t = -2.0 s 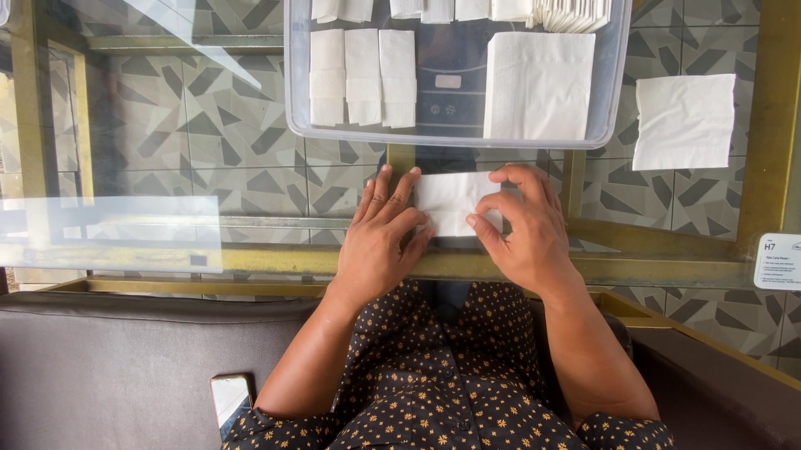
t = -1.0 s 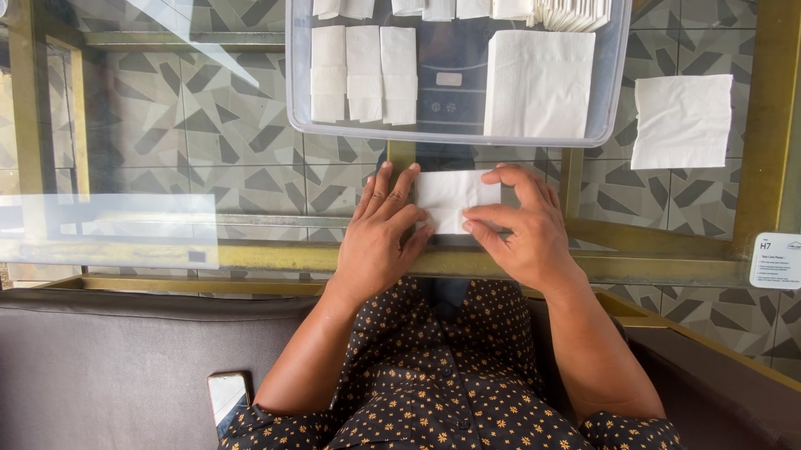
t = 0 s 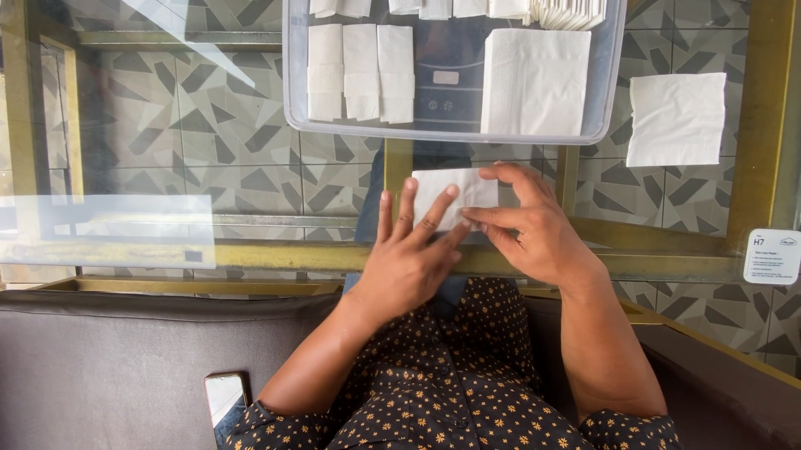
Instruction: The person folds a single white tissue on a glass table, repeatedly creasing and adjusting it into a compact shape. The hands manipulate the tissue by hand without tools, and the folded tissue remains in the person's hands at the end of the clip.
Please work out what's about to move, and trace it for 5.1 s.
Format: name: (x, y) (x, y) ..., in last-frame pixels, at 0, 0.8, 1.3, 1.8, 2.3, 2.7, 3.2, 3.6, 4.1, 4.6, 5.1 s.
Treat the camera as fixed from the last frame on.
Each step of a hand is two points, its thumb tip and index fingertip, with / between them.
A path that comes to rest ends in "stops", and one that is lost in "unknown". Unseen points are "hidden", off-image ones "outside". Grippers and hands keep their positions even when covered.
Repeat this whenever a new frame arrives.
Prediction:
folded white tissue: (454, 199) (459, 200) (461, 201) (460, 200) (462, 202) (461, 201) (459, 199) (460, 198) (457, 201) (459, 216) (454, 250)
left hand: (461, 250)/(470, 226) (463, 228)/(464, 214) (461, 231)/(465, 215) (474, 269)/(475, 226) (449, 270)/(435, 228) (492, 277)/(486, 223) (479, 266)/(468, 213) (468, 263)/(469, 213) (476, 264)/(471, 216) (450, 274)/(445, 221) (434, 277)/(443, 256)
right hand: (479, 222)/(464, 212) (508, 226)/(498, 216) (461, 261)/(471, 219) (470, 260)/(471, 216) (471, 263)/(472, 220) (475, 270)/(470, 220) (480, 266)/(500, 215) (454, 262)/(475, 209) (459, 265)/(473, 212) (460, 269)/(460, 237) (470, 280)/(463, 261)

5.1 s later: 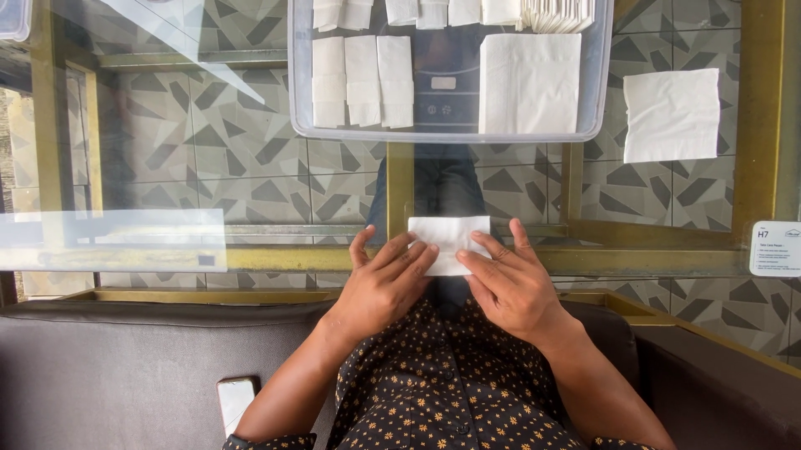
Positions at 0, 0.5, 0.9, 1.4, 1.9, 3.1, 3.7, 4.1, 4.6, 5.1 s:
folded white tissue: (448, 245) (447, 209) (445, 208) (447, 206) (447, 204) stops
left hand: (430, 272)/(438, 250) (415, 228)/(422, 222) (409, 225)/(412, 225) (409, 228)/(410, 224) (419, 223)/(408, 219) (420, 205)/(403, 215) (425, 211)/(406, 206) (427, 203)/(411, 201) (427, 201)/(407, 209) (428, 200)/(407, 209)
right hand: (465, 273)/(457, 255) (465, 227)/(457, 214) (465, 227)/(466, 223) (461, 229)/(467, 221) (461, 221)/(472, 218) (466, 204)/(489, 216) (466, 203)/(491, 217) stops

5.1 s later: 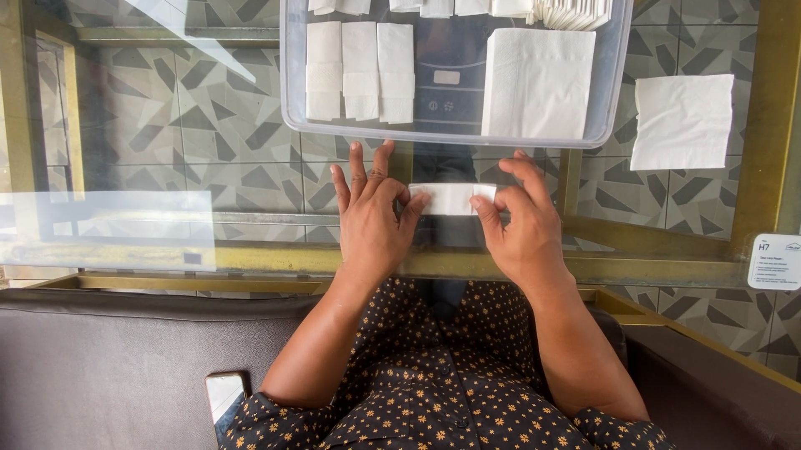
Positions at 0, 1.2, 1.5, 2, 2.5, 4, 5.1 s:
folded white tissue: (452, 199) (453, 197) (455, 196) (457, 198) (456, 197) (455, 200) (447, 267)
left hand: (428, 197)/(406, 205) (425, 191)/(404, 204) (429, 202)/(424, 201) (432, 239)/(414, 192) (491, 267)/(484, 210) (468, 245)/(461, 191) (426, 279)/(437, 264)
right hand: (474, 199)/(499, 216) (446, 245)/(466, 189) (448, 244)/(468, 189) (452, 244)/(471, 190) (460, 250)/(471, 190) (472, 237)/(489, 184) (461, 284)/(456, 271)

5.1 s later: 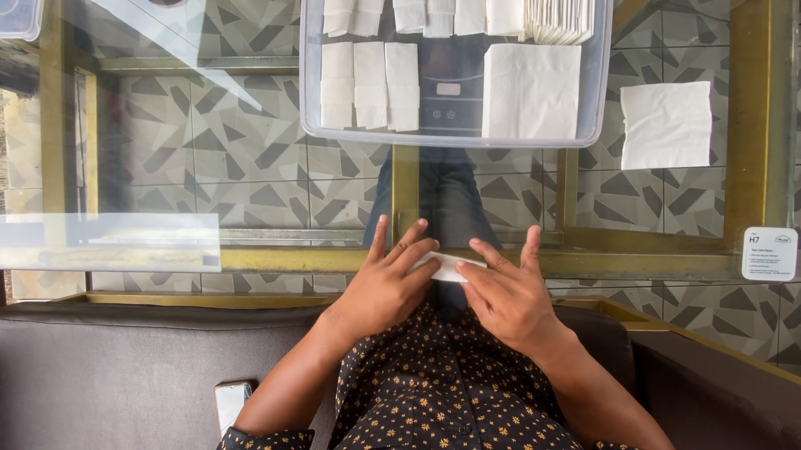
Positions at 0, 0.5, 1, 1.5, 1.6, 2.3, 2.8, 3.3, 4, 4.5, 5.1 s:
folded white tissue: (448, 266) (458, 202) (444, 218) stops
left hand: (428, 279)/(439, 264) (436, 219)/(440, 179) (423, 197)/(418, 171) (419, 201)/(438, 169) (419, 200)/(437, 169) (426, 213)/(441, 172) (438, 249)/(456, 177) (413, 212)/(432, 161) (414, 202)/(433, 169) (411, 202)/(430, 167) (413, 194)/(419, 159)
right hand: (462, 282)/(457, 268) (479, 198)/(484, 175) (465, 243)/(459, 211) (463, 204)/(461, 194) (461, 212)/(458, 199) (454, 240)/(456, 206) (451, 238)/(451, 206) (461, 234)/(448, 208) (462, 210)/(447, 214) (447, 221)/(441, 212) (444, 217)/(432, 194)

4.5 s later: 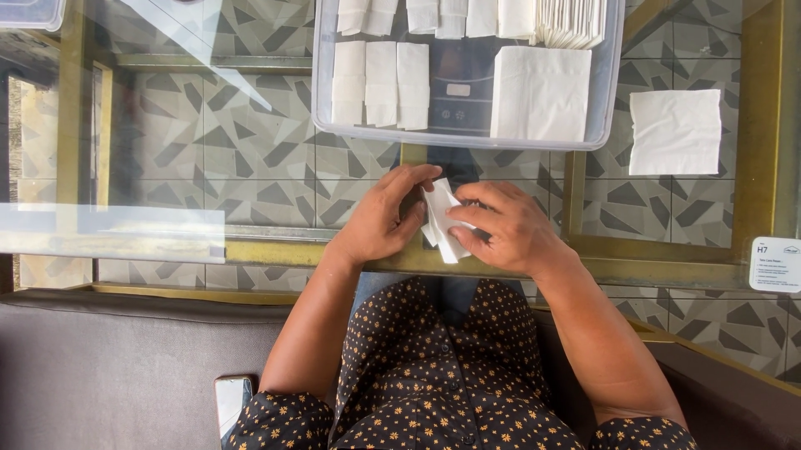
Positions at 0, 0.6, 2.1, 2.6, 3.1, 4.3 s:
left hand: (419, 206)/(439, 171) (422, 198)/(428, 163) (440, 205)/(437, 191) (424, 201)/(430, 177) (445, 238)/(447, 180) (449, 208)/(447, 176)
right hand: (454, 225)/(449, 217) (452, 222)/(440, 199) (450, 197)/(442, 186) (483, 182)/(465, 170) (480, 193)/(460, 174) (484, 190)/(485, 177)

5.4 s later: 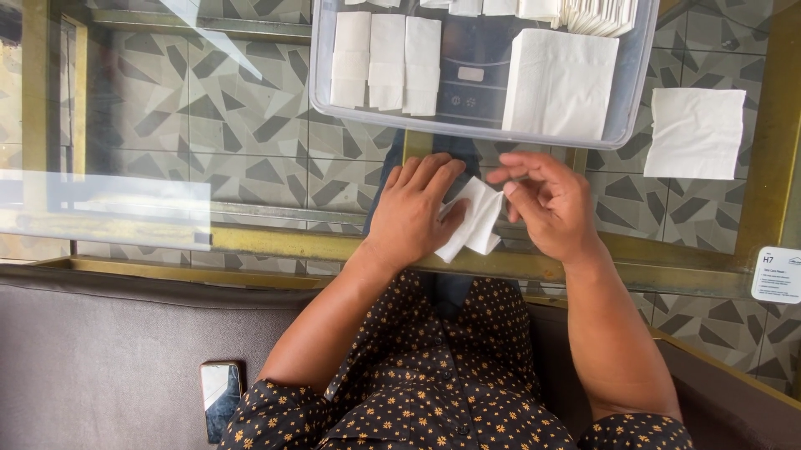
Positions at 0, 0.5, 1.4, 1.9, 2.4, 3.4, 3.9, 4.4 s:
folded white tissue: (471, 219) (465, 211) (459, 209) (459, 208) (461, 210) (458, 215) (475, 187) (471, 195)
left hand: (459, 204)/(462, 166) (448, 186)/(438, 157) (465, 194)/(441, 158) (465, 195)/(451, 175) (463, 199)/(447, 179) (437, 180)/(456, 161) (485, 170)/(520, 108) (482, 173)/(510, 130)
right hand: (507, 183)/(503, 162) (509, 193)/(496, 184) (478, 193)/(484, 190) (482, 185)/(489, 181) (480, 194)/(498, 171) (494, 187)/(490, 188) (514, 154)/(513, 137) (505, 158)/(518, 155)

